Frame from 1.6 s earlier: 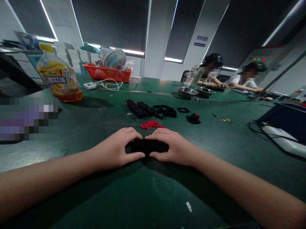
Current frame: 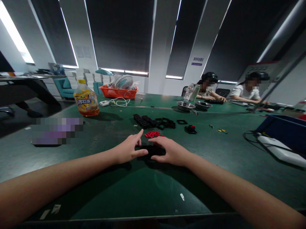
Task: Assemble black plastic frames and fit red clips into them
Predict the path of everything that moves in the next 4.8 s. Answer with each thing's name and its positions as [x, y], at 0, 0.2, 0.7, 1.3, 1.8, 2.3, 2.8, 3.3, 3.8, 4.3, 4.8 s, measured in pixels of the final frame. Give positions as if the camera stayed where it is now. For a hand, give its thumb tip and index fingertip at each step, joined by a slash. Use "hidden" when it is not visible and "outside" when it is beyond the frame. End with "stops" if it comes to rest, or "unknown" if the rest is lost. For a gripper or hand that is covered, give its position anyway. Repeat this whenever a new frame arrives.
left hand: [148, 151]/[145, 130] [149, 156]/[147, 136] [146, 157]/[147, 147] [145, 158]/[147, 149] [146, 158]/[147, 149] [146, 158]/[148, 149] [146, 158]/[147, 149] [146, 139]/[143, 131] [148, 134]/[144, 127] [146, 158]/[147, 148] [146, 157]/[147, 149]
right hand: [152, 159]/[147, 142] [153, 159]/[147, 144] [153, 158]/[147, 148] stops

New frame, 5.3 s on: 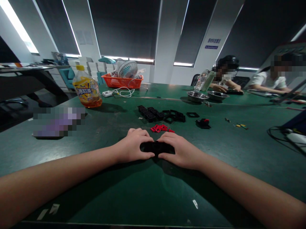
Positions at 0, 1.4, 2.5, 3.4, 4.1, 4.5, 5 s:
right hand: [159, 155]/[156, 147] [166, 135]/[160, 129] [166, 138]/[163, 138] [168, 137]/[161, 134] [168, 134]/[165, 132] stops

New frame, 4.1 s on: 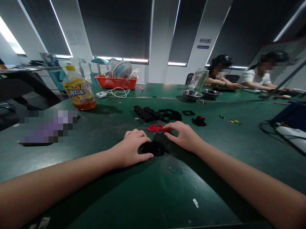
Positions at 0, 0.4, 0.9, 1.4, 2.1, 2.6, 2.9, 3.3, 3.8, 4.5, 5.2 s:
small red clip: hidden hidden hidden hidden hidden hidden hidden hidden [165, 129] [157, 140] [157, 141]
right hand: [166, 133]/[162, 131] [166, 133]/[162, 130] [167, 133]/[162, 130] [167, 133]/[163, 130] [167, 133]/[162, 130] [167, 133]/[162, 130] [167, 133]/[162, 131] [166, 133]/[162, 130] [166, 134]/[162, 129] [159, 142]/[156, 138] [158, 144]/[154, 140]

